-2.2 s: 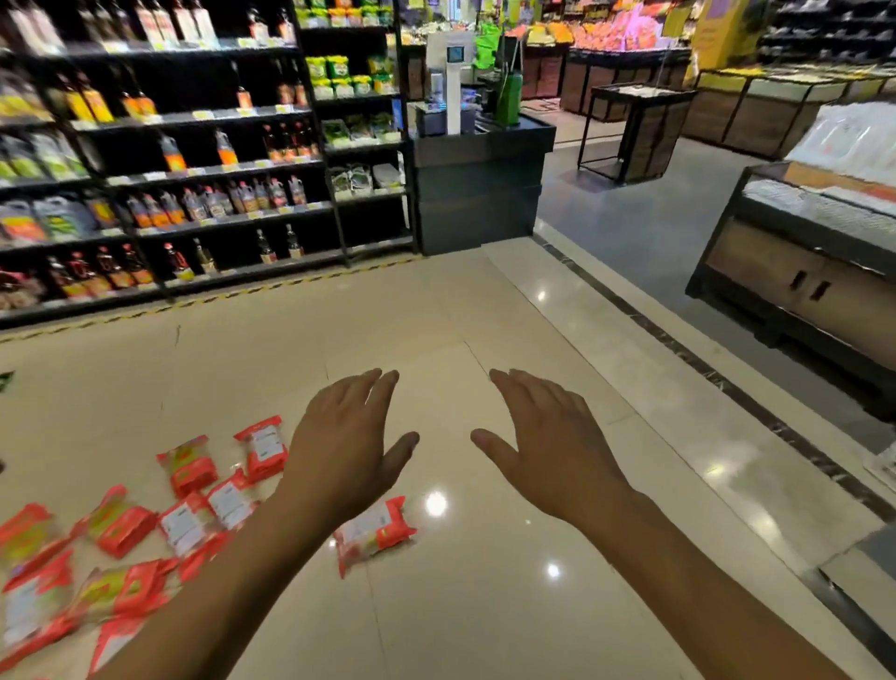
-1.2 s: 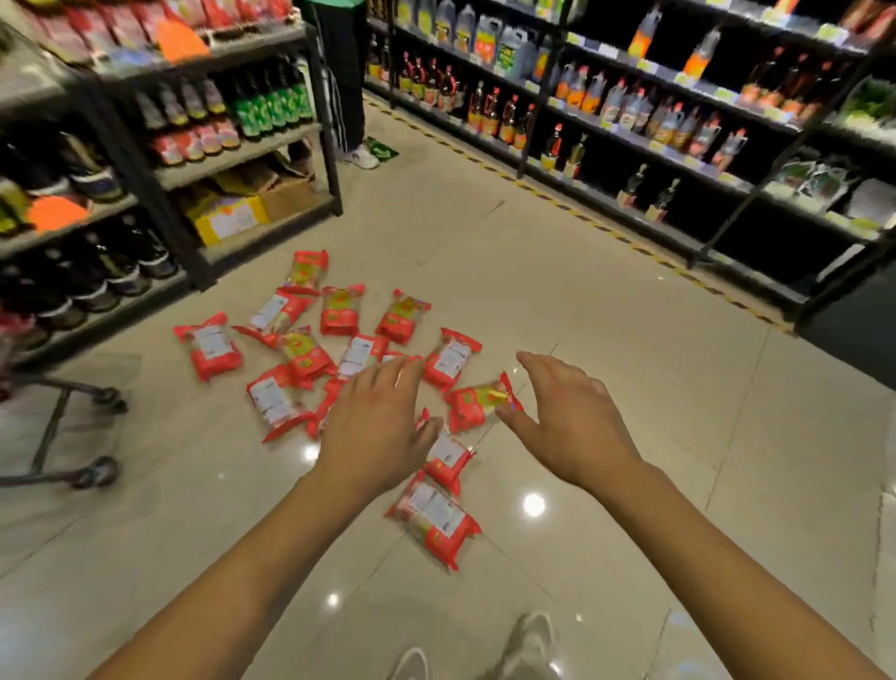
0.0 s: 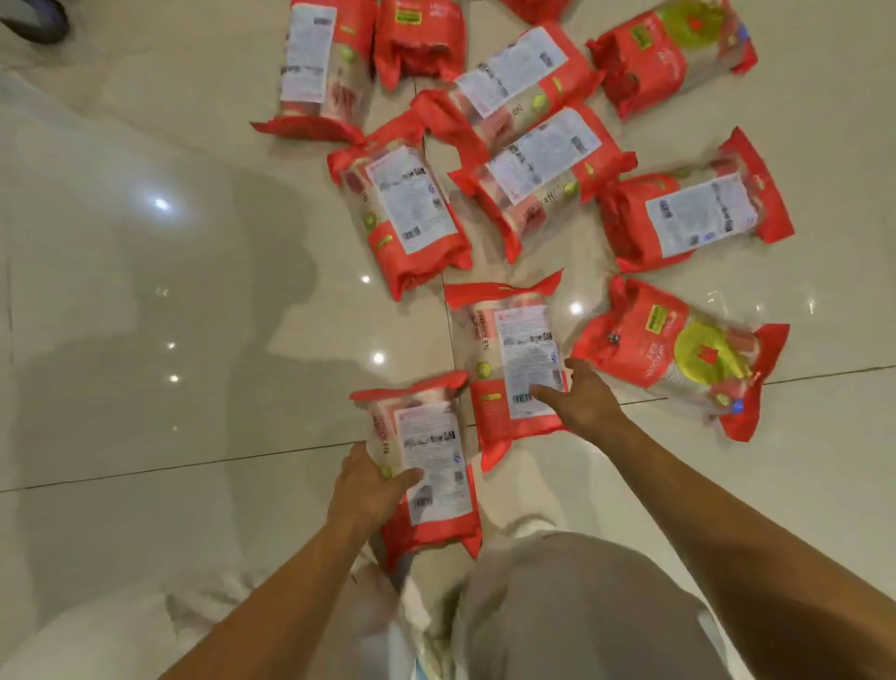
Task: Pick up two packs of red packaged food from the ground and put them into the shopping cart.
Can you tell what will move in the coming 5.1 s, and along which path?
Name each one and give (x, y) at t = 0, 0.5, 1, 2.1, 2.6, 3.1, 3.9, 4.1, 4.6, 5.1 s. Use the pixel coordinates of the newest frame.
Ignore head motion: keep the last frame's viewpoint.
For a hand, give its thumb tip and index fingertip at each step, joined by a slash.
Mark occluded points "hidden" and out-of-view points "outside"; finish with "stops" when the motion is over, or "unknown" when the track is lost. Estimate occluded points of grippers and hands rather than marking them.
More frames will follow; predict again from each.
red pack with white label: (424, 470) (425, 470) (285, 384) hidden hidden hidden hidden hidden hidden hidden
red pack with white label: (512, 362) (511, 371) (548, 300) hidden hidden hidden hidden hidden hidden hidden
left hand: (421, 476)/(379, 452) (424, 459)/(409, 449) (230, 362)/(131, 350) unknown
right hand: (532, 394)/(558, 374) (509, 394)/(519, 381) (554, 362)/(657, 280) unknown

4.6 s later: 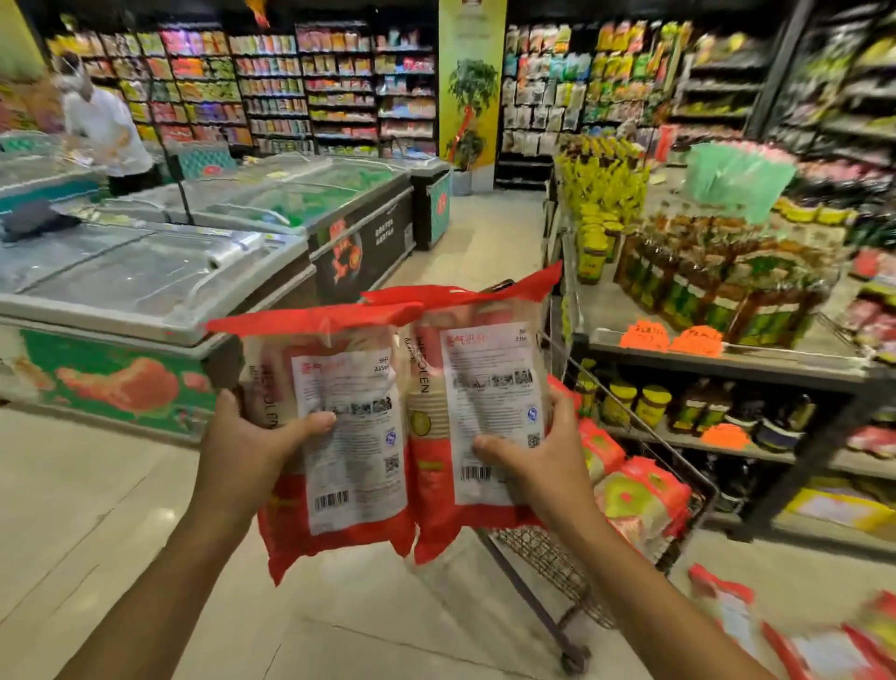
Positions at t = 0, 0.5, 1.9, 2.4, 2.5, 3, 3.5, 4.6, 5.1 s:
red pack with white label: (333, 435) (510, 367) (576, 435) (583, 439) (583, 439) (583, 439) hidden hidden hidden
red pack with white label: (479, 411) (611, 362) (632, 427) (637, 450) (637, 450) (637, 450) (637, 450) hidden hidden
left hand: (338, 419)/(286, 386) (528, 347)/(492, 321) (587, 400)/(588, 397) (622, 272)/(638, 246) (633, 267)/(651, 239) (725, 362)/(790, 347) outside unknown
right hand: (475, 445)/(524, 392) (600, 397)/(642, 382) (627, 429)/(662, 434) (629, 277)/(665, 265) (639, 276)/(678, 265) (757, 389)/(845, 401) outside unknown

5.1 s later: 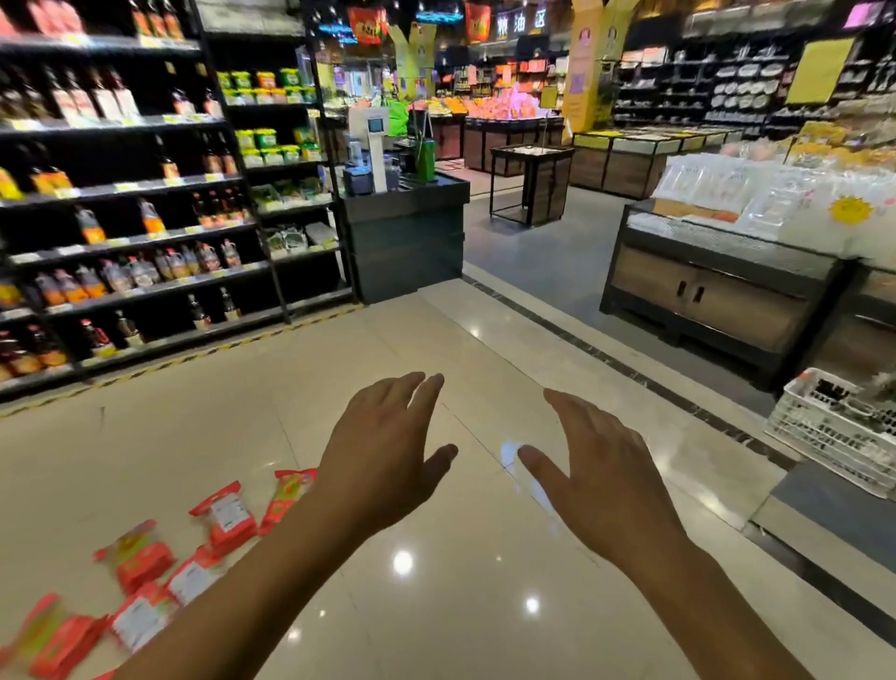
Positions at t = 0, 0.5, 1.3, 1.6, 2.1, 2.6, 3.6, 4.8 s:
red pack with white label: (225, 516) (225, 516) (225, 516) (225, 516) (225, 516) (225, 516) (228, 509) outside
red pack with gold drop design: (290, 498) (290, 498) (290, 498) (290, 498) (290, 498) (290, 498) (286, 486) (122, 180)
left hand: (458, 435)/(439, 358) (403, 372)/(368, 328) (207, 352)/(172, 336) (182, 357)/(150, 343) (180, 393)/(160, 386) (226, 483)/(209, 484) (234, 505)/(217, 516) (20, 202)/outside
right hand: (524, 442)/(547, 383) (456, 352)/(456, 318) (252, 328)/(252, 304) (224, 334)/(222, 315) (209, 376)/(215, 365) (262, 466)/(277, 457) (276, 491)/(294, 488) (119, 191)/(139, 163)

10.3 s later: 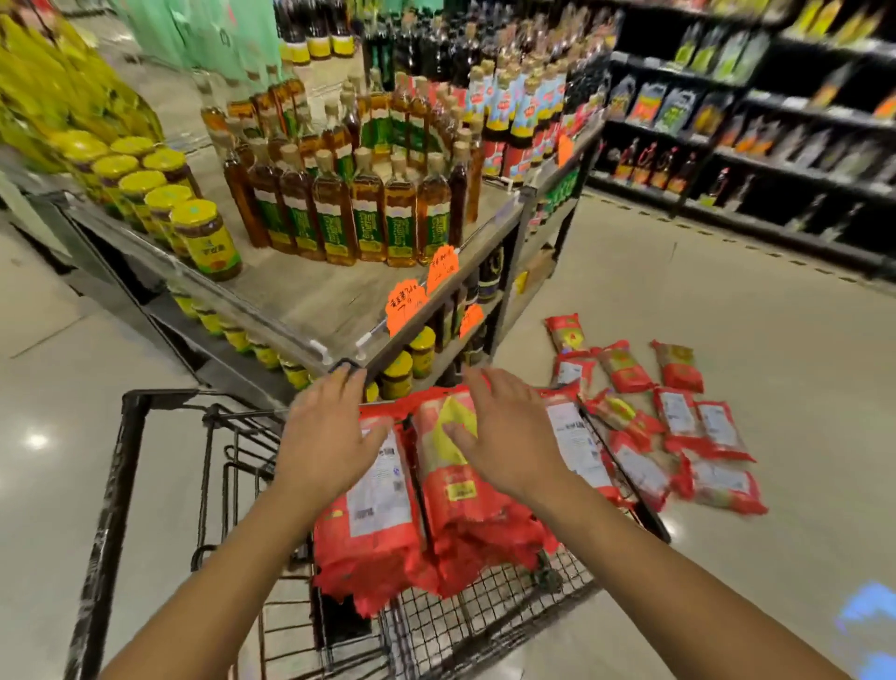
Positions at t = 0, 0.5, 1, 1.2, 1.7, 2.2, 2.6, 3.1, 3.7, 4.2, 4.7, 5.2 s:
left hand: (391, 417)/(357, 369) outside/(840, 404) unknown
right hand: (448, 413)/(470, 365) outside unknown

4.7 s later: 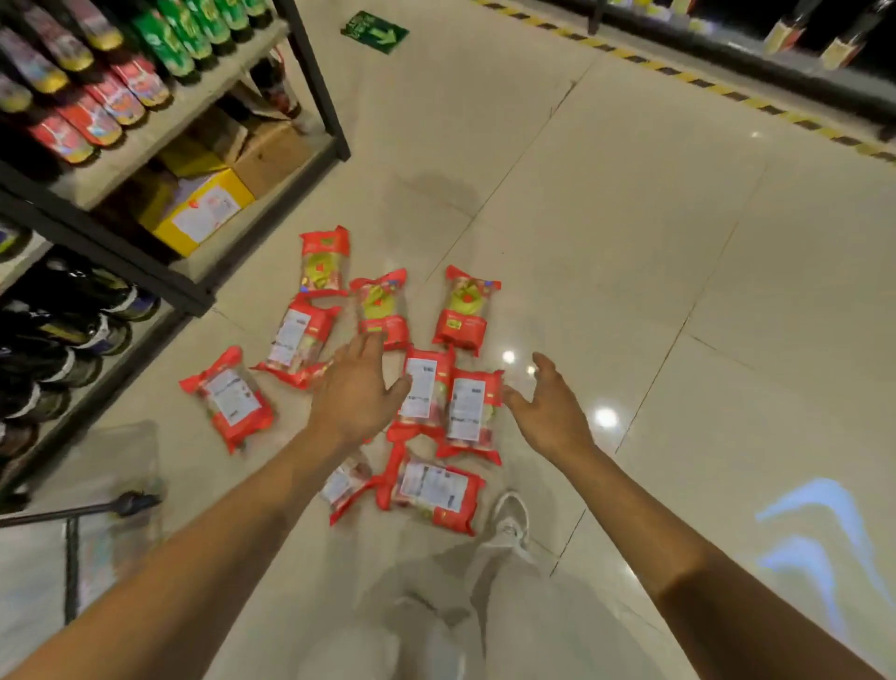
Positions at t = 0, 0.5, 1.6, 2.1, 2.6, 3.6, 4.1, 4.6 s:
red pack with white label: (421, 390) (427, 384) (400, 306) outside hidden hidden hidden hidden
red pack with white label: (470, 414) (470, 414) (489, 322) hidden hidden hidden hidden hidden
left hand: (405, 377)/(379, 339) (431, 400)/(415, 385) (411, 322)/(373, 306) unknown
right hand: (499, 385)/(533, 354) (478, 409)/(496, 398) (487, 332)/(519, 312) unknown

